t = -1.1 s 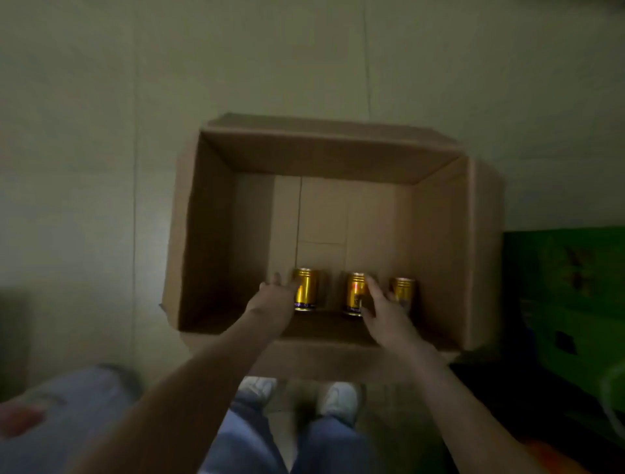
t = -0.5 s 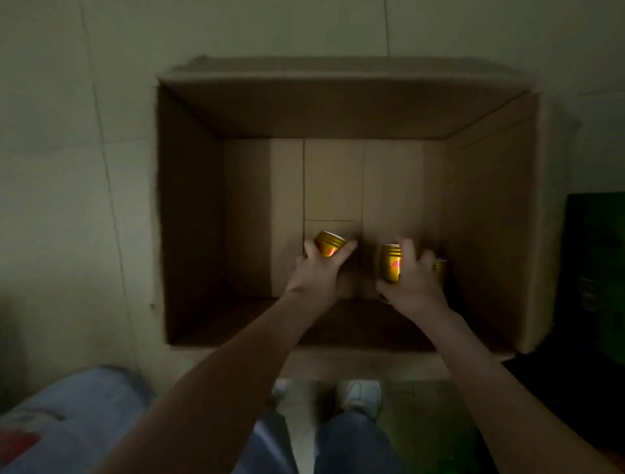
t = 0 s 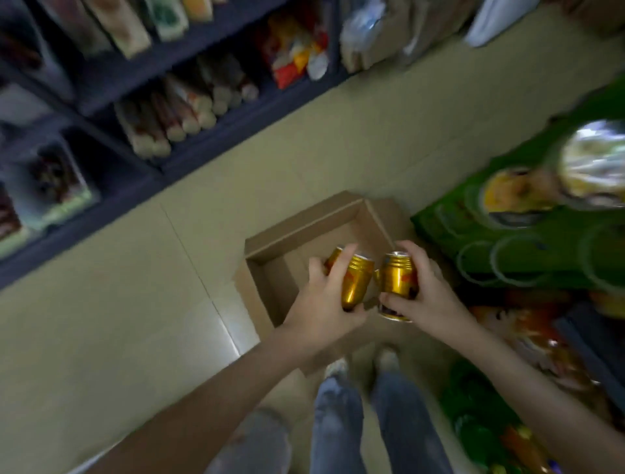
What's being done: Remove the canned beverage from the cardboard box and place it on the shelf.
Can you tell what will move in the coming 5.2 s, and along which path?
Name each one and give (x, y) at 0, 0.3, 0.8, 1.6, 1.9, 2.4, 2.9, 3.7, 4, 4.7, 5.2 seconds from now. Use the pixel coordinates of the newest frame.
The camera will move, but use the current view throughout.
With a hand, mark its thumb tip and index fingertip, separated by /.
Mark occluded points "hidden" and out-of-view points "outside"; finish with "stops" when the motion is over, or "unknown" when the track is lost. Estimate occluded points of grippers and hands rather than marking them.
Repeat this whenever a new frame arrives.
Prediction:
gold Red Bull can: (352, 279) outside hidden hidden hidden hidden hidden hidden hidden hidden hidden
gold Red Bull can: (397, 284) outside hidden hidden hidden hidden hidden hidden hidden hidden hidden
left hand: (367, 306)/(358, 239) outside unknown
right hand: (382, 299)/(397, 242) outside unknown

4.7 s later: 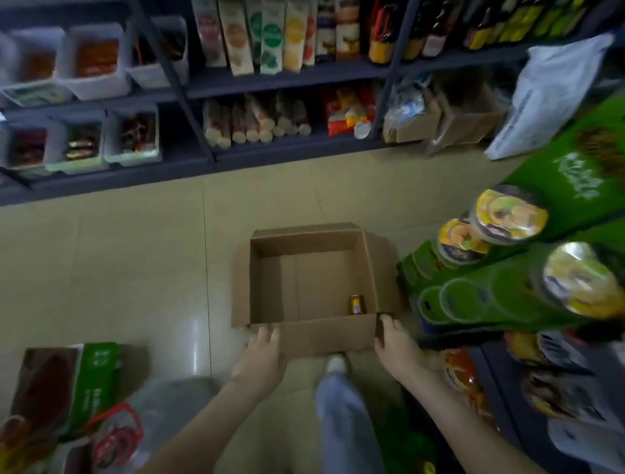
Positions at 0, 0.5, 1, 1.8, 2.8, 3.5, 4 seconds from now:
gold Red Bull can: (356, 305) (356, 305) (340, 303) (340, 241) hidden hidden hidden
left hand: (283, 353)/(278, 324) (291, 298)/(286, 282) (280, 298)/(274, 287) (333, 243)/(336, 229) unknown
right hand: (376, 337)/(382, 315) (345, 301)/(349, 291) (337, 313)/(340, 292) (325, 251)/(354, 228) unknown

